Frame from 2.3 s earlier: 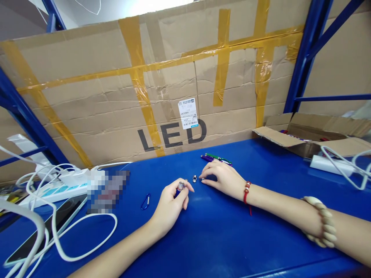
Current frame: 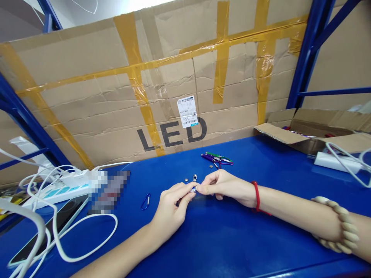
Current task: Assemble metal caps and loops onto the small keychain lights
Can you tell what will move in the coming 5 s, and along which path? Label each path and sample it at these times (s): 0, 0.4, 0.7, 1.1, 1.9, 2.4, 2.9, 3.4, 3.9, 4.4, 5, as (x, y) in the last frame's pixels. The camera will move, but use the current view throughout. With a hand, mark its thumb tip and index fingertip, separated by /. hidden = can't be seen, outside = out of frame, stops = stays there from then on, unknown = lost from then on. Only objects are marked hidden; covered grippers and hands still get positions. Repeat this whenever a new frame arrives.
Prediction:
silver metal end cap: (195, 189) (194, 183) (193, 185) (198, 195) (196, 193) (197, 187) (198, 197) (196, 196) (194, 187) (198, 194) (198, 195)
left hand: (193, 191)/(202, 187) (192, 187)/(199, 186) (193, 186)/(199, 187) (195, 195)/(199, 197) (192, 195)/(194, 197) (193, 192)/(198, 188) (195, 200)/(195, 202) (195, 198)/(199, 202) (193, 189)/(196, 187) (195, 196)/(195, 200) (193, 198)/(193, 202)
right hand: (195, 193)/(200, 195) (195, 183)/(196, 181) (203, 180)/(197, 186) (201, 195)/(202, 192) (195, 195)/(197, 194) (195, 191)/(199, 191) (198, 197)/(204, 206) (193, 192)/(210, 209) (193, 190)/(198, 188) (198, 195)/(200, 193) (196, 196)/(199, 194)

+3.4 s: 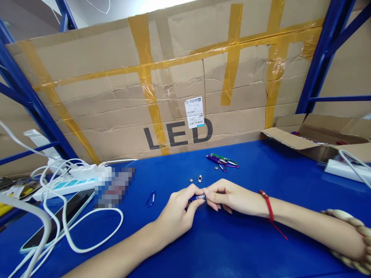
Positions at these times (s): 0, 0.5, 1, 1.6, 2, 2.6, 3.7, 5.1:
blue keychain light body: (195, 198) (192, 191) (194, 197) (194, 198) (194, 195) (195, 194) (194, 191) (193, 196)
silver metal end cap: (204, 196) (201, 187) (206, 194) (205, 195) (204, 192) (204, 191) (200, 187) (202, 193)
left hand: (202, 198)/(206, 202) (200, 189)/(203, 187) (202, 197)/(202, 200) (200, 198)/(200, 202) (201, 197)/(204, 195) (202, 196)/(209, 192) (199, 188)/(202, 199) (201, 194)/(200, 200)
right hand: (201, 191)/(217, 210) (201, 190)/(205, 188) (206, 195)/(207, 194) (204, 196)/(206, 195) (202, 196)/(210, 198) (204, 196)/(210, 197) (200, 189)/(200, 181) (201, 192)/(204, 193)

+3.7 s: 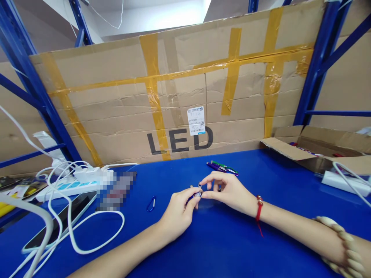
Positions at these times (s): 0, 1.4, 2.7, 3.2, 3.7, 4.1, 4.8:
blue keychain light body: (194, 196) (193, 201) (181, 185) (178, 185) (183, 195) (186, 205) (195, 194)
silver metal end cap: (201, 193) (202, 199) (201, 185) (220, 191) stops
left hand: (200, 194)/(202, 205) (201, 200)/(200, 206) (189, 182)/(188, 184) (190, 188)/(185, 189) (193, 191)/(187, 197) (202, 200)/(187, 210) (198, 193)/(201, 207)
right hand: (201, 195)/(200, 187) (201, 198)/(204, 200) (203, 180)/(203, 185) (211, 169)/(210, 169) (214, 172)/(209, 167) (214, 175)/(213, 176) (203, 185)/(199, 186)

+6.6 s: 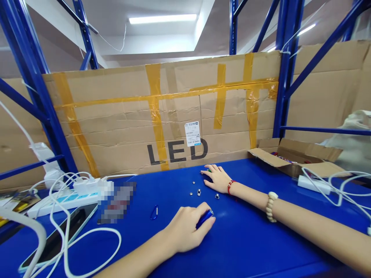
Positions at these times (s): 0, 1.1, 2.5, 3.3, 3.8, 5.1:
blue keychain light body: (204, 218) (203, 215) (188, 193) stops
left hand: (213, 218)/(210, 221) (212, 214)/(210, 218) (195, 191)/(196, 197) stops
right hand: (205, 180)/(201, 173) (202, 180)/(201, 179) (200, 181)/(199, 183) (196, 193)/(191, 191) (199, 185)/(195, 181) (200, 187)/(200, 186)

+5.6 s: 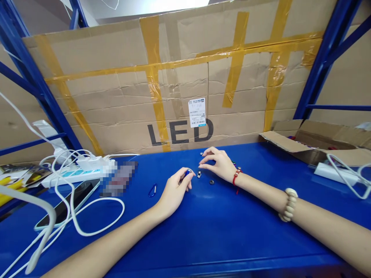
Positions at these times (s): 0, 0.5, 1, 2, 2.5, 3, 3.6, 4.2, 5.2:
small silver button battery: (201, 153) (201, 153) (201, 153) hidden hidden hidden (217, 165) hidden (209, 162)
left hand: (194, 172)/(196, 178) (194, 174)/(195, 180) (194, 173)/(198, 180) (195, 171)/(197, 178) (193, 170)/(196, 177) (198, 174)/(199, 185) (199, 173)/(198, 184) (199, 174)/(199, 184) (192, 172)/(195, 177)
right hand: (199, 166)/(200, 165) (192, 170)/(191, 175) (207, 159)/(203, 152) (197, 162)/(195, 155) (202, 165)/(201, 166) (209, 172)/(209, 168) (209, 171)/(213, 168) (208, 166)/(209, 166) (209, 162)/(210, 164)

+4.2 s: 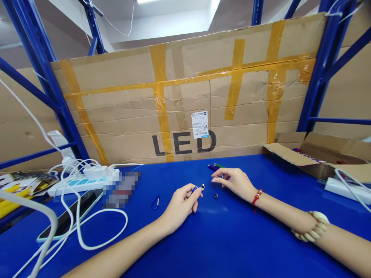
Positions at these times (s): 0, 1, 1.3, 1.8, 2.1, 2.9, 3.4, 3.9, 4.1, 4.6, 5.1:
blue keychain light body: (194, 190) (189, 189) (193, 189) (198, 196) (204, 205) (203, 203) (200, 196) (197, 194) (198, 194) (201, 201) (201, 204)
silver metal end cap: (216, 195) (216, 195) (216, 195) (213, 202) (212, 205) (208, 203) (207, 198) (205, 193) (206, 194) (209, 200) (209, 203)
small silver button battery: hidden (212, 175) (209, 176) (206, 194) hidden hidden hidden hidden hidden hidden hidden
left hand: (202, 187)/(203, 198) (195, 184)/(199, 190) (199, 189)/(203, 189) (203, 197)/(208, 195) (206, 204)/(211, 207) (203, 204)/(210, 205) (201, 198)/(208, 197) (201, 194)/(207, 194) (202, 195)/(208, 194) (204, 201)/(209, 203) (204, 204)/(207, 207)
right hand: (212, 179)/(212, 179) (213, 175)/(213, 177) (210, 176)/(208, 177) (207, 195)/(209, 195) (209, 207)/(213, 207) (206, 203)/(215, 218) (204, 196)/(211, 211) (210, 193)/(207, 192) (212, 193)/(208, 191) (211, 198)/(211, 199) (209, 204)/(210, 202)

